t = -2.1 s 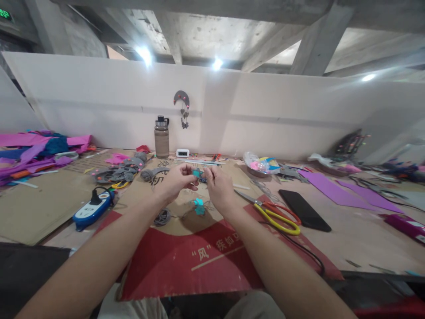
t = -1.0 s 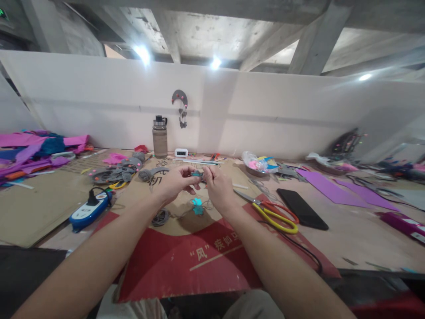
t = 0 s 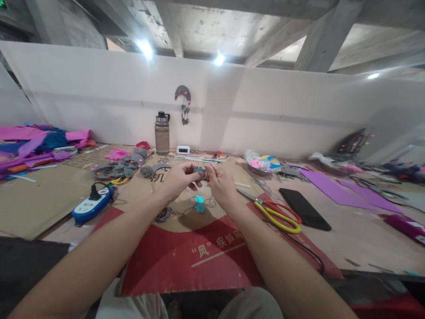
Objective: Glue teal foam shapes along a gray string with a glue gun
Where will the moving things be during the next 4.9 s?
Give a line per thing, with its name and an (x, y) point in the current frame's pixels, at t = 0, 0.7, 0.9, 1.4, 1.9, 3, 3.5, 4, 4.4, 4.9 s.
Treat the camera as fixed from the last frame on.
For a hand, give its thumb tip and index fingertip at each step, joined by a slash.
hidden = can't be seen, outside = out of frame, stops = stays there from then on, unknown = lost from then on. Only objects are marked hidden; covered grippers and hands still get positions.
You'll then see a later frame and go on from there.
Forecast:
left hand: (206, 174)/(204, 174) (200, 171)/(200, 171) (200, 170)/(200, 171) (200, 169)/(201, 168) (200, 172)/(202, 171) (202, 171)/(200, 170) (202, 169)/(201, 172) (203, 171)/(197, 169) stops
right hand: (206, 165)/(206, 177) (205, 167)/(203, 177) (204, 168)/(202, 177) (203, 168)/(201, 175) (203, 168)/(202, 176) (203, 169)/(205, 176) (203, 168)/(204, 176) (206, 167)/(207, 170) stops

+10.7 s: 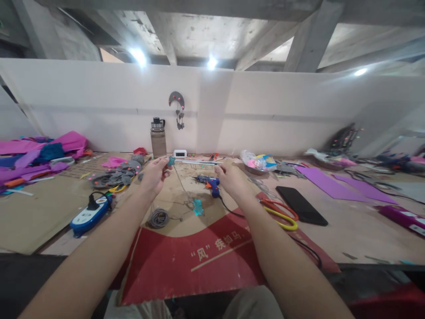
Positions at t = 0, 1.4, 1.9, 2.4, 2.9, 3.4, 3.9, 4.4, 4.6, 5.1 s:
teal foam shape on gray string: (171, 161) (172, 166) (174, 166) (175, 166) (174, 166) (171, 165) (181, 167) (187, 169) (187, 171) (189, 172)
blue hot glue gun: (211, 183) (200, 162) (196, 166) (195, 166) (196, 167) (204, 162) (208, 181) (218, 181) (218, 181) hidden
left hand: (170, 159)/(169, 161) (171, 163)/(168, 166) (174, 163)/(172, 166) (175, 163)/(173, 166) (174, 163)/(172, 166) (171, 162)/(169, 164) (180, 164)/(178, 167) (184, 168)/(184, 169) (186, 168)/(185, 170) (189, 169)/(188, 172)
right hand: (213, 168)/(213, 176) (198, 175)/(197, 171) (196, 178)/(194, 170) (196, 179)/(194, 170) (196, 178)/(195, 170) (202, 174)/(203, 169) (210, 176)/(214, 179) (188, 173)/(192, 172) (191, 170)/(191, 173) (192, 171)/(193, 174)

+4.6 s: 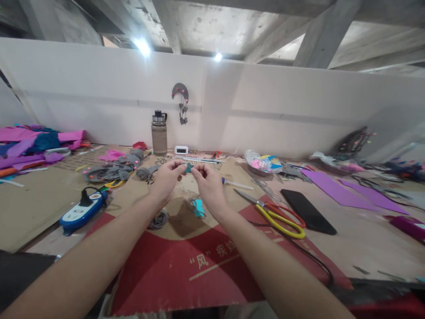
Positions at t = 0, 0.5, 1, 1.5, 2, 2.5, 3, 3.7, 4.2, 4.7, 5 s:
teal foam shape on gray string: (189, 168) (191, 170) (192, 171) (196, 173) stops
left hand: (188, 166)/(187, 167) (191, 167)/(190, 169) (192, 168)/(191, 171) (195, 170)/(195, 172) (195, 172)/(195, 173) (196, 171)/(195, 172) (197, 172)/(195, 174) (199, 173)/(197, 171) (196, 172)/(195, 174) (199, 174)/(199, 175) (197, 173)/(196, 173)
right hand: (194, 168)/(193, 172) (194, 169)/(196, 173) (196, 168)/(198, 166) (200, 171)/(198, 174) stops

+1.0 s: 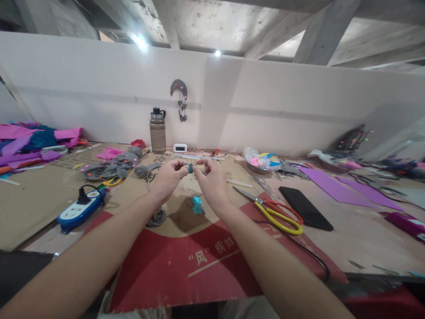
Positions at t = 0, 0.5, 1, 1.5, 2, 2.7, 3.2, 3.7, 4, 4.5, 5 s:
left hand: (191, 166)/(190, 168) (193, 167)/(193, 169) (194, 170)/(193, 170) (194, 168)/(194, 170) (195, 170)/(193, 171) stops
right hand: (195, 166)/(196, 164) (199, 169)/(197, 171) stops

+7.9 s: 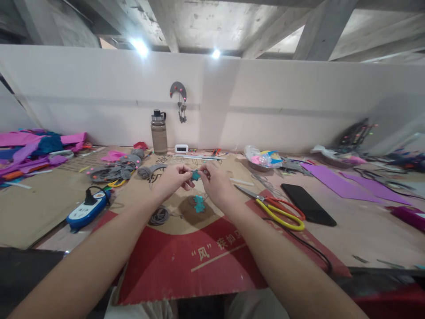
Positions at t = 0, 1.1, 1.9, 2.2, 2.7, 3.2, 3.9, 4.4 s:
teal foam shape on gray string: (195, 175) (200, 174) (197, 175) (196, 173) (200, 172) (197, 181) (198, 173) (197, 167)

